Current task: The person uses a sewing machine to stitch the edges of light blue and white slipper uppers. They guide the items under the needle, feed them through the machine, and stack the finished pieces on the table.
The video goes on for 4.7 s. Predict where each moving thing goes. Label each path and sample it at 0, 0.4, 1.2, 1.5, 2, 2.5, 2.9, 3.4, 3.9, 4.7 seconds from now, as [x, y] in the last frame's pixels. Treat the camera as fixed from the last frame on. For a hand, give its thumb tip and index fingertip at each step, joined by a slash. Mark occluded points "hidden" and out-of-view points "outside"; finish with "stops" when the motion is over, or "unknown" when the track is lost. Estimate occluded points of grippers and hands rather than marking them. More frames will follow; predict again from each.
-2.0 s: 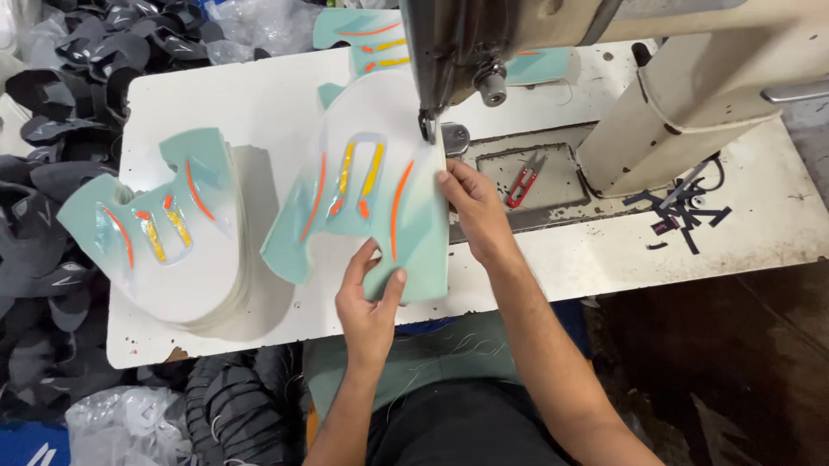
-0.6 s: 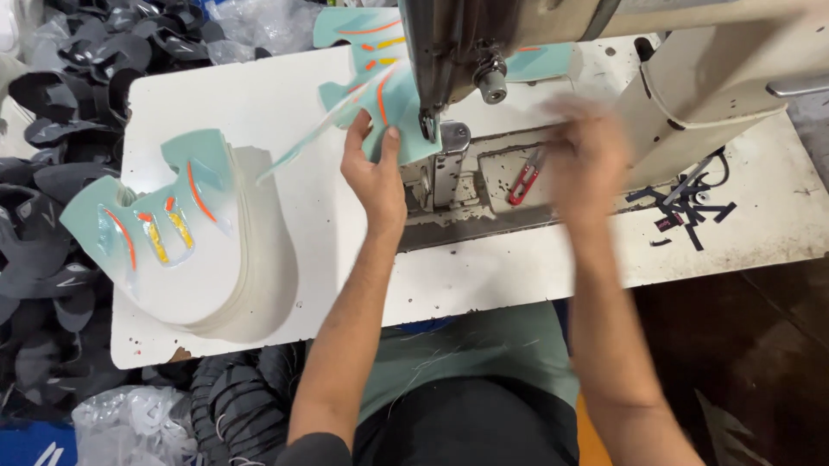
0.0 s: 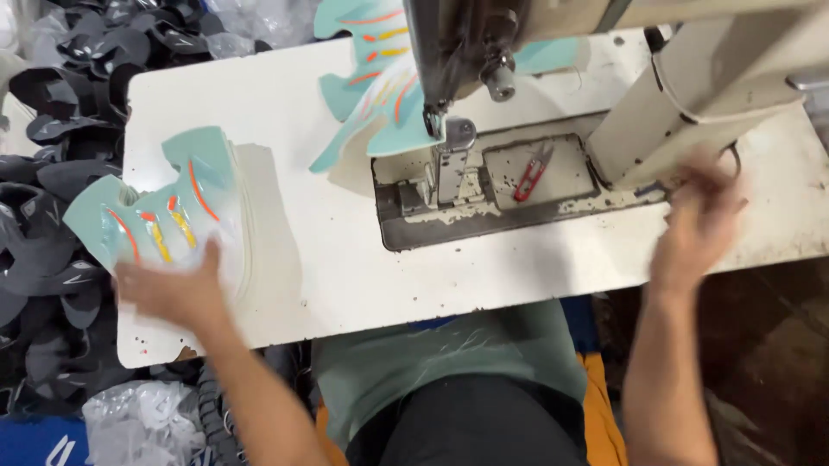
light blue and white slipper upper: [385, 101] [385, 101] [385, 101] [385, 101] [385, 101] [385, 101] [399, 39] hidden hidden hidden
light blue and white slipper upper: [168, 230] [172, 229] [382, 292] [373, 277] [370, 250] [377, 269] [370, 253] [365, 234] [360, 196] [350, 118]
left hand: [219, 234]/[141, 254] [191, 272]/[111, 286] [387, 382]/[373, 333] [376, 360]/[357, 318] [369, 333]/[349, 299] [387, 339]/[374, 310] [367, 330]/[349, 298] [362, 302]/[345, 271] [360, 259]/[338, 230] [353, 175]/[332, 158]
right hand: [682, 177]/[689, 160] [463, 259]/[453, 253] [446, 169]/[430, 190] [439, 154]/[423, 178] [730, 128]/[792, 93] [492, 112]/[517, 63] [451, 105]/[457, 84] [455, 204]/[441, 218] [452, 162]/[438, 186] [448, 160]/[430, 174]

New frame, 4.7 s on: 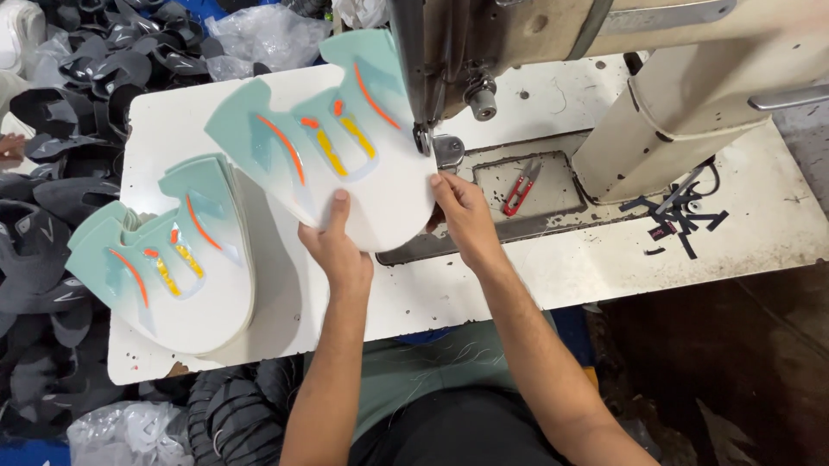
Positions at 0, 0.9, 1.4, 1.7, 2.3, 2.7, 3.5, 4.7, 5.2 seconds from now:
light blue and white slipper upper: [339, 140] [312, 176] [350, 218] [361, 216] [355, 181] [352, 161] [351, 125] [362, 136] [362, 136]
light blue and white slipper upper: [174, 263] [174, 263] [174, 263] [174, 263] [174, 263] [174, 263] [174, 263] hidden [370, 328]
left hand: [344, 194]/[324, 177] [359, 239]/[362, 235] [289, 328]/[339, 293] [408, 322]/[381, 289] [405, 261]/[378, 236] [397, 212]/[373, 193] [389, 147]/[368, 130] unknown
right hand: [435, 177]/[418, 191] [427, 184]/[415, 202] [426, 199]/[413, 190] [434, 195]/[420, 185] [434, 195]/[419, 187] [434, 202]/[424, 198] [733, 138]/[781, 93] [397, 327]/[385, 321] [427, 217]/[421, 236]

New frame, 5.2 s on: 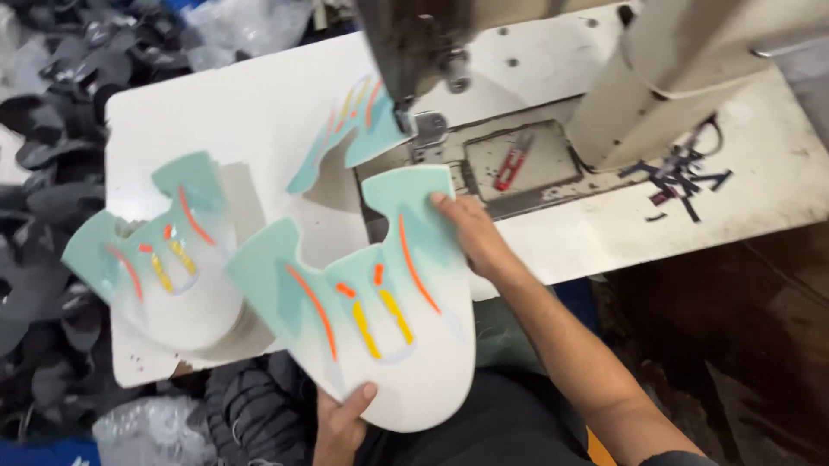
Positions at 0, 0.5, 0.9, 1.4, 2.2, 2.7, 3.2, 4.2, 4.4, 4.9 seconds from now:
light blue and white slipper upper: [350, 114] [350, 114] [350, 114] [350, 114] [350, 114] [375, 102] [383, 25] hidden hidden hidden
light blue and white slipper upper: [376, 313] [374, 288] [376, 268] [384, 260] [379, 257] [388, 251] [379, 262] [355, 194] [352, 171] [342, 126]
left hand: [371, 391]/[349, 345] [378, 354]/[358, 324] [375, 336]/[361, 311] [381, 321]/[370, 296] [380, 314]/[377, 297] [386, 299]/[377, 290] [378, 313]/[367, 300] [346, 250]/[328, 225] [346, 228]/[324, 202] [339, 182]/[316, 163]
right hand: [432, 201]/[426, 220] [430, 161]/[416, 182] [742, 100]/[786, 42] [809, 75]/[817, 56] [719, 94]/[770, 79] [443, 86]/[436, 73] [498, 149]/[481, 166] [447, 195]/[428, 200] [446, 190]/[432, 201] [440, 170]/[423, 186]

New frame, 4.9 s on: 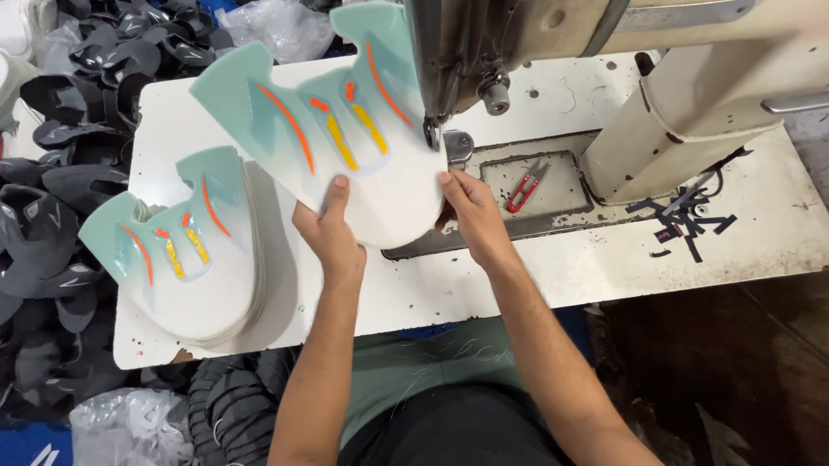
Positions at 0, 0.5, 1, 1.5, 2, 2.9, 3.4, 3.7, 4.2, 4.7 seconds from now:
light blue and white slipper upper: [350, 126] [326, 119] [321, 152] [372, 208] [361, 175] [352, 116] [366, 97] [387, 120] stops
light blue and white slipper upper: [184, 246] [184, 246] [184, 246] [184, 246] [184, 246] [184, 246] [184, 246] [184, 246] [232, 257] [378, 294]
left hand: [344, 180]/[323, 160] [346, 167]/[329, 153] [384, 213]/[383, 207] [394, 339]/[376, 276] [411, 264]/[379, 234] [405, 154]/[380, 132] [398, 127]/[378, 111] [245, 239]/[165, 250] [247, 335]/[206, 299] [381, 373]/[365, 336]
right hand: [443, 173]/[426, 189] [440, 170]/[428, 192] [433, 178]/[419, 196] [450, 175]/[433, 179] [446, 176]/[430, 177] [448, 171]/[435, 183] [704, 145]/[747, 123] [705, 188]/[711, 171] [418, 291]/[406, 280] [445, 179]/[431, 191]

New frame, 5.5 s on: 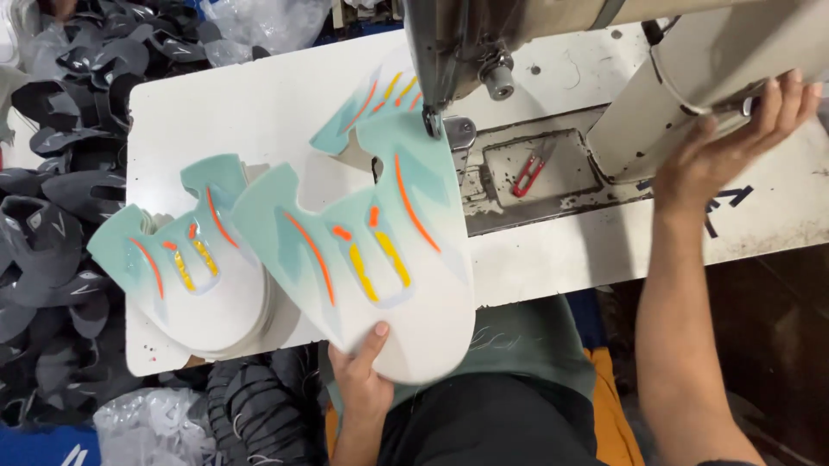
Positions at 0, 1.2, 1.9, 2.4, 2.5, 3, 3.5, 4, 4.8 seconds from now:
light blue and white slipper upper: [392, 97] [390, 39] stops
light blue and white slipper upper: [372, 256] [381, 232] [365, 244] [353, 185] [353, 173] [344, 125] [320, 108] [303, 153] [357, 187]
left hand: [382, 330]/[365, 298] [398, 323]/[380, 294] [356, 305]/[347, 279] [348, 240]/[332, 217] [345, 231]/[331, 209] [339, 180]/[325, 162] [338, 155]/[323, 141] [386, 206]/[373, 191] [411, 285]/[380, 256]
right hand: [710, 115]/[772, 83] [454, 68]/[451, 72] [447, 216]/[438, 231] [438, 161]/[422, 174] [440, 170]/[426, 183] [442, 166]/[424, 188] [438, 158]/[428, 182] [434, 166]/[422, 181] [442, 173]/[425, 168]

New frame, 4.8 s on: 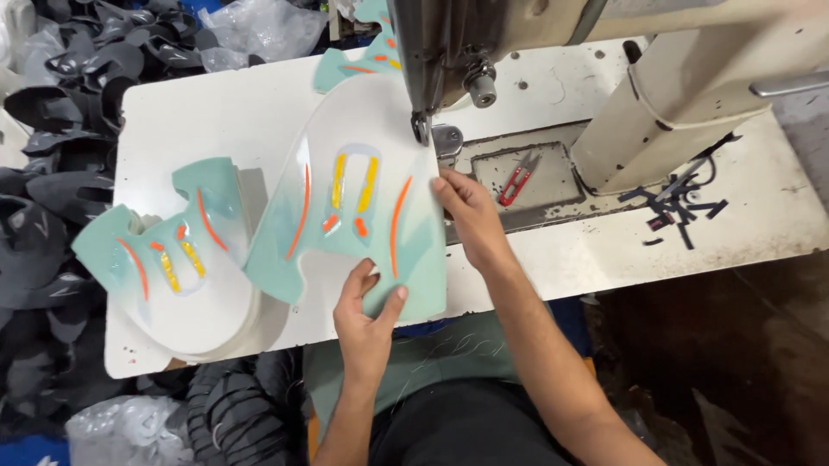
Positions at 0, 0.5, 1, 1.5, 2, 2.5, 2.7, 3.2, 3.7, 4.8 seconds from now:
light blue and white slipper upper: [352, 192] [350, 157] [342, 124] [340, 88] [372, 115] [372, 115] [372, 115] [372, 115] [372, 115] [399, 50]
light blue and white slipper upper: [177, 259] [177, 259] [177, 259] [177, 259] [177, 259] [162, 270] [201, 268] [361, 298] [358, 270] [381, 242]
left hand: [403, 290]/[373, 261] [406, 228]/[374, 205] [394, 165]/[364, 148] [387, 121]/[362, 103] [306, 182]/[272, 159] [179, 310]/[116, 328] [206, 335]/[163, 306] [363, 381]/[350, 339] [357, 339]/[340, 306] [380, 301]/[368, 291]
right hand: [436, 180]/[420, 174] [440, 167]/[425, 174] [438, 180]/[427, 189] [643, 110]/[676, 72] [715, 159]/[755, 103] [452, 265]/[438, 263] [416, 276]/[404, 268] [430, 196]/[414, 208] [533, 139]/[546, 131] [429, 120]/[424, 103]

